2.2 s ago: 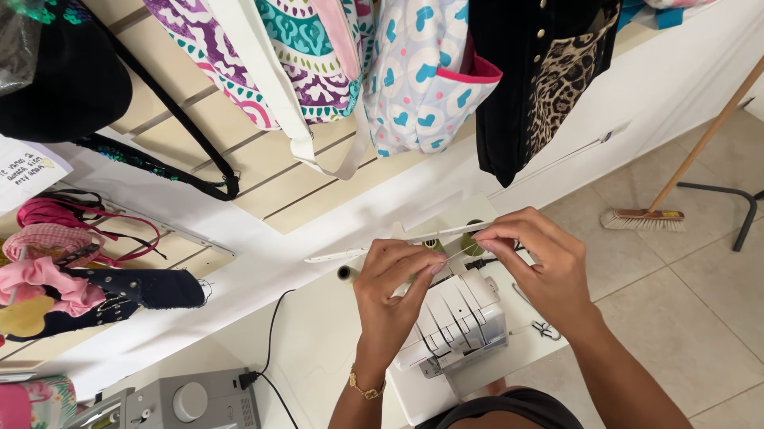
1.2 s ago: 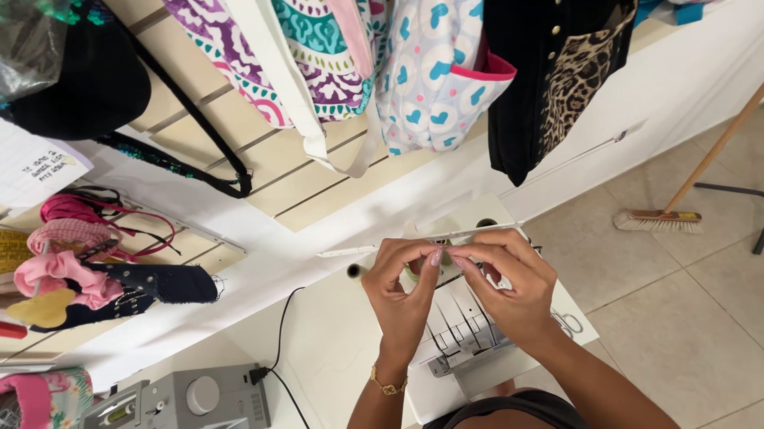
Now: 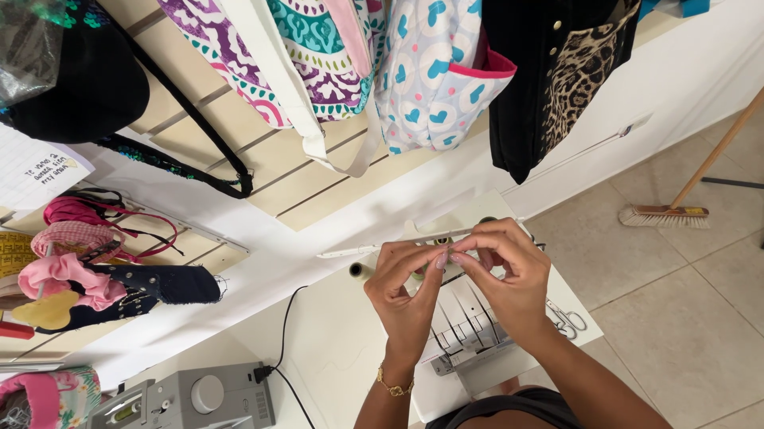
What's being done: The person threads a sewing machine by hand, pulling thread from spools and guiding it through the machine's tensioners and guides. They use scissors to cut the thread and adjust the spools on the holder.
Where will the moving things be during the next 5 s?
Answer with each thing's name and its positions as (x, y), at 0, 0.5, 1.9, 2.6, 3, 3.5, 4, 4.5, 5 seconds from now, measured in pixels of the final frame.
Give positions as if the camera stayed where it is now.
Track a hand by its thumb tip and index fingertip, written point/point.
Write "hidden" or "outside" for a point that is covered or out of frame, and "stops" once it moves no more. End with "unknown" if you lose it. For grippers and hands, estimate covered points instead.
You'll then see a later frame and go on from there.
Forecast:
metal scissors: (563, 318) (563, 318) (563, 318) (563, 318) (563, 318) (563, 318) (540, 310) (549, 304) (499, 324)
green thread strand: (449, 251) (456, 258) (479, 293) (460, 268) (471, 291) (482, 302) (457, 287) (452, 290) (462, 288)
left hand: (445, 256)/(448, 252) (447, 256)/(452, 256) (443, 253)/(449, 254) (445, 257)/(447, 252) (446, 272)/(439, 263) (470, 301)/(468, 290) (458, 300)/(451, 282) (453, 305)/(443, 278) (459, 307)/(457, 277)
right hand: (452, 252)/(456, 249) (457, 263)/(461, 268) (540, 374)/(547, 393) (475, 289)/(471, 285) (486, 310)/(483, 306) (508, 317)/(501, 312) (576, 331)/(571, 316) (586, 323)/(575, 298) (555, 368)/(552, 326)

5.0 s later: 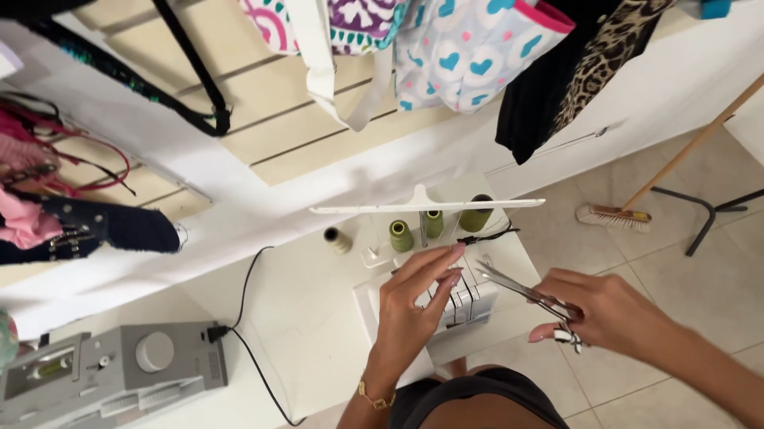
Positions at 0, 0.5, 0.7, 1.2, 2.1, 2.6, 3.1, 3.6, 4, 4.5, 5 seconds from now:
metal scissors: (535, 298) (526, 293) (521, 294) (523, 294) (618, 322) (567, 309) (540, 314) (520, 296) (527, 293) stops
green thread strand: (463, 259) (465, 268) (465, 267) (470, 268) (393, 296) hidden hidden hidden hidden hidden hidden
green thread strand: hidden hidden hidden hidden hidden hidden hidden hidden hidden (499, 190) (531, 198)
left hand: (456, 278)/(461, 247) (455, 281)/(469, 255) (455, 282)/(470, 258) (460, 284)/(474, 257) (392, 309)/(390, 306) (314, 322)/(305, 306) (297, 339)/(269, 323) (318, 280)/(310, 258) (414, 222)/(403, 187) (425, 221)/(414, 183) (524, 246)/(510, 220)
right hand: (532, 344)/(535, 305) (522, 327)/(519, 295) (522, 326)/(518, 295) (521, 329)/(522, 295) (613, 359)/(595, 320) (565, 333)/(570, 311) (537, 323)/(546, 306) (529, 312)/(524, 294) (536, 263)/(532, 251) (503, 196)/(501, 188) (549, 196)/(532, 194)

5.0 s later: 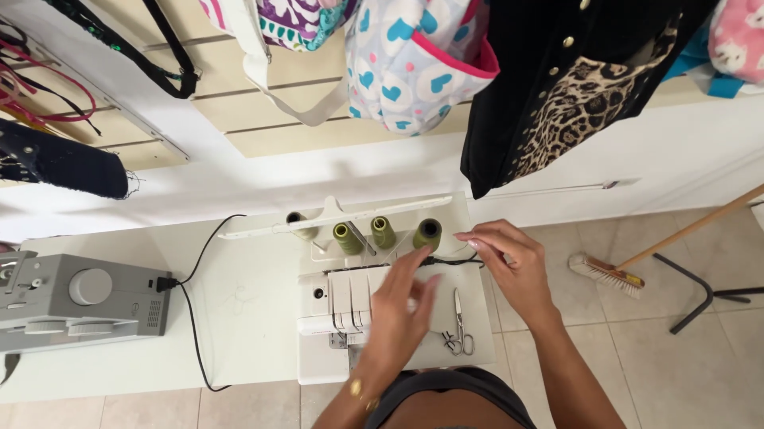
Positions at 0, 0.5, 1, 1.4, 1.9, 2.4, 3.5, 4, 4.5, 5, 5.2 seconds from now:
metal scissors: (461, 328) (461, 328) (461, 328) (461, 328) (461, 328) (461, 328) (461, 328) (461, 328) (459, 313) (498, 310) (504, 313)
green thread strand: (457, 237) (463, 252) (469, 260) (469, 266) (463, 263) (454, 252) (416, 243) (421, 252) (413, 268) (396, 285) (426, 255)
left hand: (437, 285)/(430, 254) (438, 280)/(446, 267) (447, 277)/(443, 251) (455, 269)/(459, 269) (455, 272)/(436, 267) (418, 272)/(415, 265) (325, 351)/(334, 327) (432, 275)/(410, 233) (421, 293)/(399, 258) (395, 305)/(394, 289) (435, 274)/(424, 252)
right hand: (475, 241)/(460, 233) (487, 245)/(479, 236) (475, 262)/(476, 260) (479, 262)/(479, 259) (476, 259)/(472, 259) (486, 245)/(483, 246) (499, 242)/(497, 242) (480, 298)/(486, 290) (468, 326)/(471, 322) (494, 312)/(485, 309) (508, 310)/(491, 293)

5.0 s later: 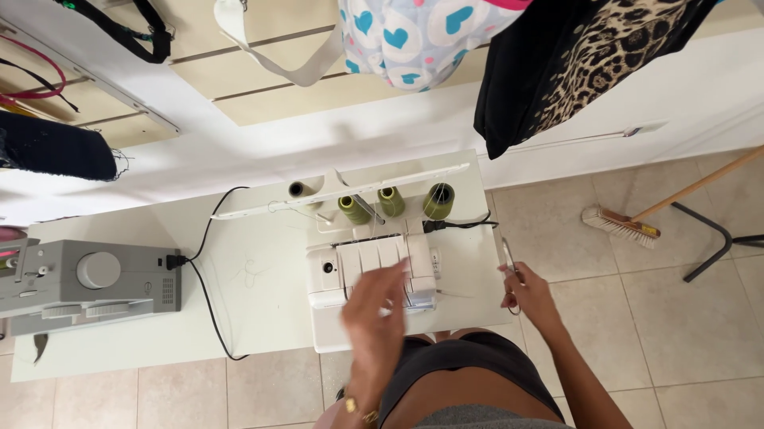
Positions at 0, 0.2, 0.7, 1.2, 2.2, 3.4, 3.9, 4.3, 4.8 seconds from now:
metal scissors: (513, 272) (521, 278) (514, 303) (491, 275) (524, 304) (484, 301) (444, 287) stops
pale green thread cone: (303, 195) (303, 195) (303, 195) (303, 195) (303, 195) (303, 195) (220, 244) (189, 255) (210, 255)
green thread strand: (408, 256) (439, 223) (441, 220) (438, 217) (327, 293) hidden hidden hidden hidden
left hand: (408, 277)/(406, 260) (449, 243)/(437, 220) (443, 231)/(438, 223) (431, 233)/(436, 226) (322, 301)/(321, 291) (304, 206)/(301, 174) (201, 235)/(211, 209) (170, 266)/(182, 260) (111, 257)/(142, 263)
right hand: (509, 273)/(499, 271) (525, 273)/(506, 255) (495, 322)/(486, 296) (504, 282)/(478, 277) (509, 306)/(506, 299) (488, 305)/(495, 288) (249, 301)/(261, 237) (210, 280)/(212, 233) (218, 282)/(226, 232)

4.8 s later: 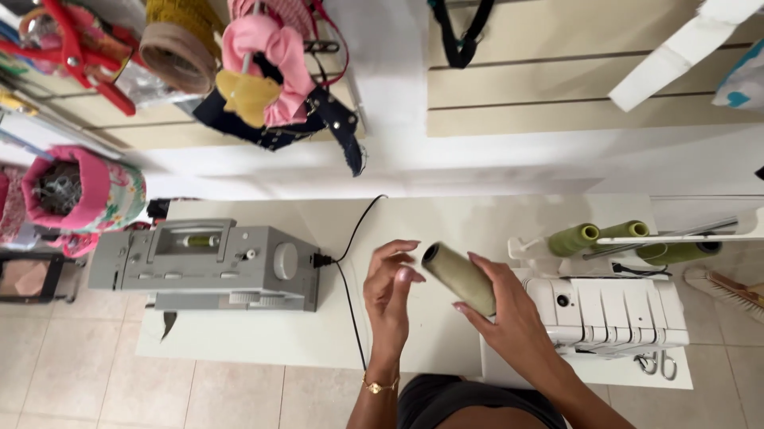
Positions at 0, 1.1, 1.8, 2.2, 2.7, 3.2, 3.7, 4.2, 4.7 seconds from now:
pale green thread cone: (461, 278) (532, 238) (535, 251) stops
pale green thread strand: (419, 260) hidden (603, 227) (635, 308) (582, 307) (597, 282) (591, 289) (598, 297) (515, 321)
left hand: (406, 269)/(422, 279) (545, 256)/(539, 234) (584, 218)/(593, 224) (626, 317)/(626, 314) (555, 330)/(552, 316) (521, 323)/(521, 312) (529, 322)/(532, 322) (528, 328)/(526, 334) (509, 328)/(507, 304)
right hand: (456, 307)/(471, 256) (607, 352)/(611, 329) (707, 355)/(693, 336) (726, 363)/(708, 345) (631, 285)/(658, 268) (691, 255)/(693, 254) (658, 268)/(671, 261) (690, 266)/(674, 269) (739, 354)/outside

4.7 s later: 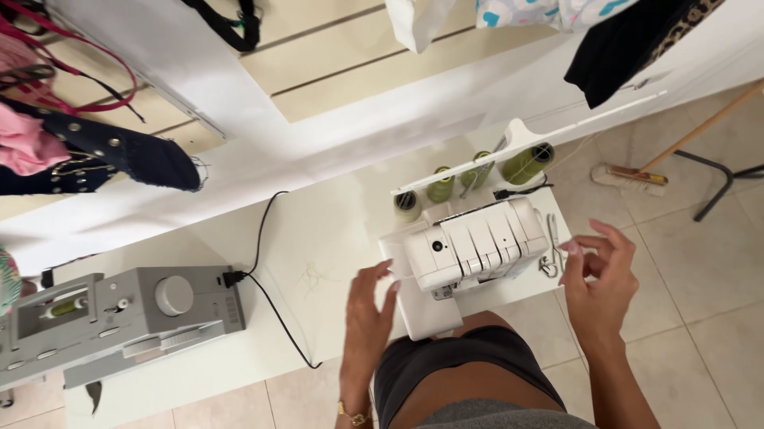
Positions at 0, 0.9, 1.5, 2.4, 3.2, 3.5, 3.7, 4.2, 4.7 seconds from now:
pale green thread strand: (400, 276) (401, 296) (440, 220) (424, 220) (426, 243) (433, 240) (433, 234) (415, 233) (429, 241)
left hand: (395, 285)/(390, 263) (398, 301)/(400, 300) (442, 227)/(438, 222) (419, 228)/(419, 233) (422, 252)/(420, 243) (437, 242)/(433, 226) (431, 236)/(427, 229) (398, 237)/(391, 236) (403, 236)/(391, 234)
right hand: (572, 243)/(590, 225) (552, 287)/(554, 283) (593, 242)/(594, 236) (444, 228)/(437, 222) (445, 250)/(441, 241) (434, 252)/(430, 247) (444, 248)/(443, 235) (448, 239)/(442, 229) (473, 246)/(467, 247)

